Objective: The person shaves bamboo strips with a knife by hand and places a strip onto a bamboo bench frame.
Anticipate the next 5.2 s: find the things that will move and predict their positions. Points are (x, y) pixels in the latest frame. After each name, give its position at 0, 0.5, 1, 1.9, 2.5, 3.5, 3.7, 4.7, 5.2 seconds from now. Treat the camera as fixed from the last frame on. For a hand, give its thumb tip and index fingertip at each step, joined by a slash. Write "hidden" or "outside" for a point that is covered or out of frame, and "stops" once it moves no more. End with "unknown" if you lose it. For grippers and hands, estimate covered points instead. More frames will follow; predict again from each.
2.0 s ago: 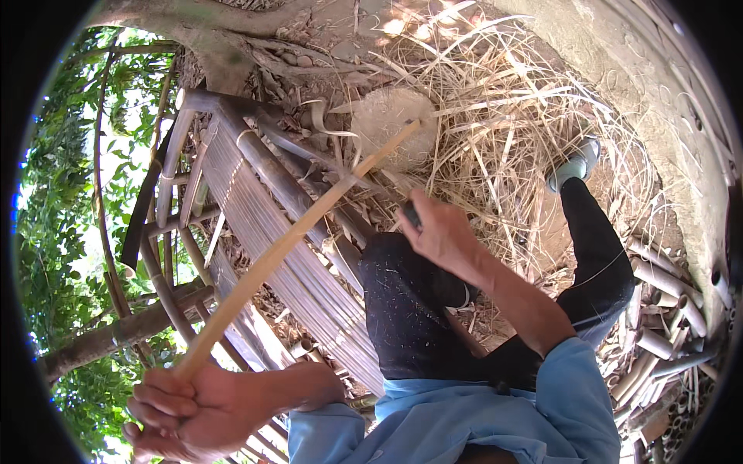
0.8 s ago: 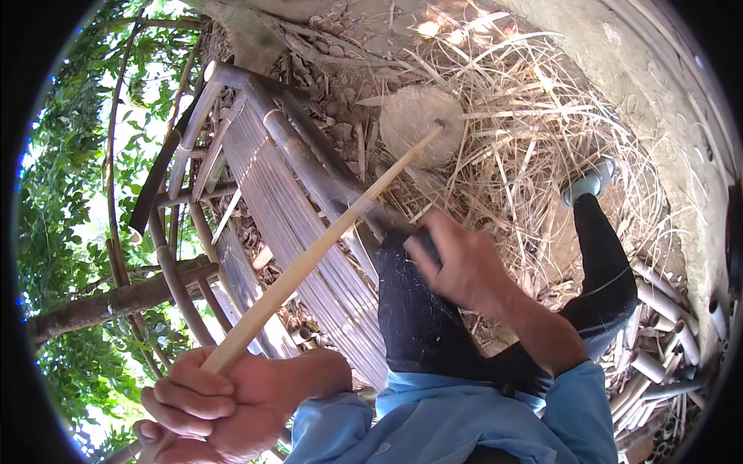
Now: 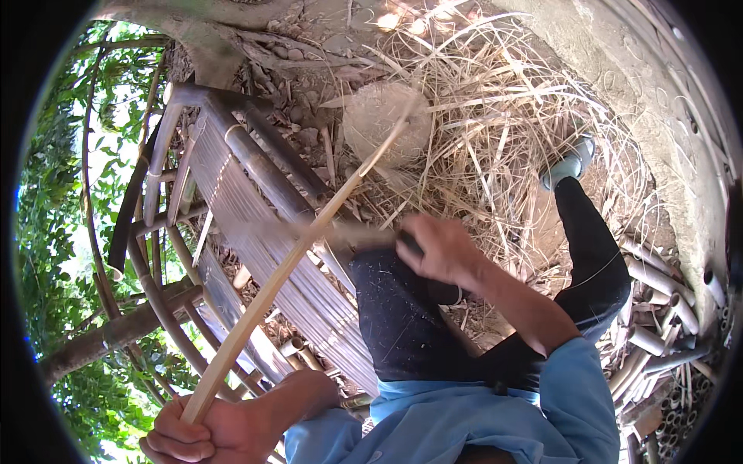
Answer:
long thin bamboo strip: (290, 261) (288, 238) outside hidden (681, 76) (632, 163) (623, 195) (684, 117) (631, 172)
large knife with dark handle: (325, 234) (460, 170) (472, 100) (409, 316) (559, 214) (528, 246) (675, 152) (476, 280) (707, 134)
left hand: outside (124, 460)/(147, 453) (337, 52)/(324, 39) (426, 330)/(432, 289) (411, 375)/(412, 356) (408, 383)/(419, 368) (393, 391)/(403, 379) (455, 343)/(464, 310) (401, 380)/(405, 363)
right hand: (406, 227)/(416, 216) (452, 181)/(460, 173) (499, 162)/(516, 153) (467, 383)/(547, 321) (608, 322)/(635, 261) (612, 322)/(627, 247) (672, 298)/(667, 238) (520, 336)/(558, 286) (688, 233)/(669, 202)

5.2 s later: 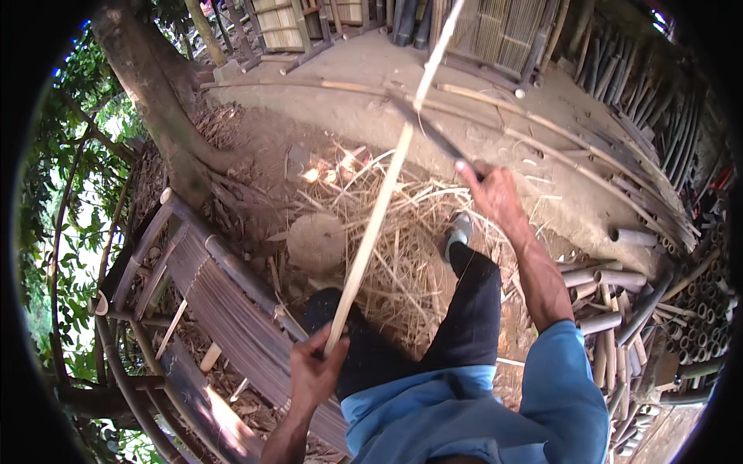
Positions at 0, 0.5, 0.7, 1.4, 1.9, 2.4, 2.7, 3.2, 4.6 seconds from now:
long thin bamboo strip: (392, 174) (392, 211) (396, 208) (386, 175) (411, 220) (407, 176) (387, 160) (397, 178) (395, 229)
large knife with dark handle: (439, 139) (473, 123) (510, 100) (354, 283) (487, 137) (418, 190) (375, 225) (387, 220) (408, 202)
left hand: (344, 340)/(342, 327) (305, 395)/(303, 385) (307, 390)/(306, 380) (362, 299)/(363, 279) (332, 384)/(336, 369) (358, 308)/(361, 294) (355, 281)/(358, 272) (362, 305)/(365, 297) (364, 320)/(362, 302)
right hand: (445, 178)/(455, 185) (485, 134)/(495, 152) (509, 120)/(511, 146) (394, 278)/(416, 267) (483, 157)/(482, 178) (409, 194)/(411, 208) (397, 253)/(413, 249) (401, 262)/(423, 265) (431, 226)/(437, 229)

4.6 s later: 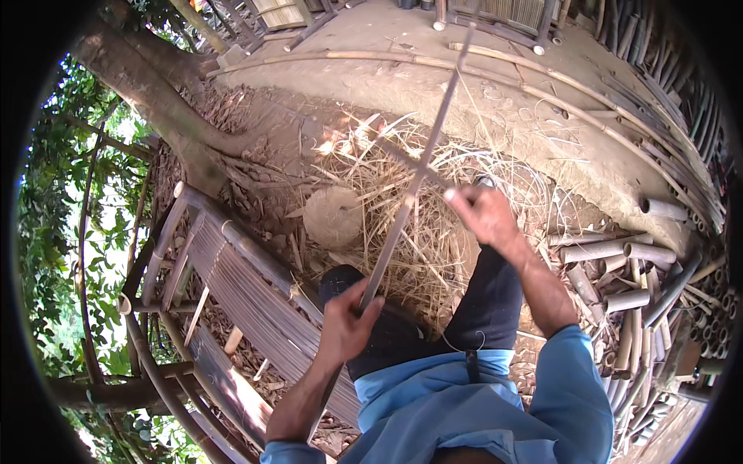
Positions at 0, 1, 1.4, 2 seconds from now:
long thin bamboo strip: (409, 203) (427, 212) (394, 219) (409, 203)
large knife with dark handle: (425, 172) (487, 124) (469, 156) (401, 215)
left hand: (377, 301)/(376, 281) (363, 385)/(363, 374) (364, 329)/(369, 317) (377, 327)/(379, 312)
right hand: (449, 198)/(459, 199) (499, 140)/(509, 164) (472, 161)/(481, 186) (429, 236)/(451, 230)

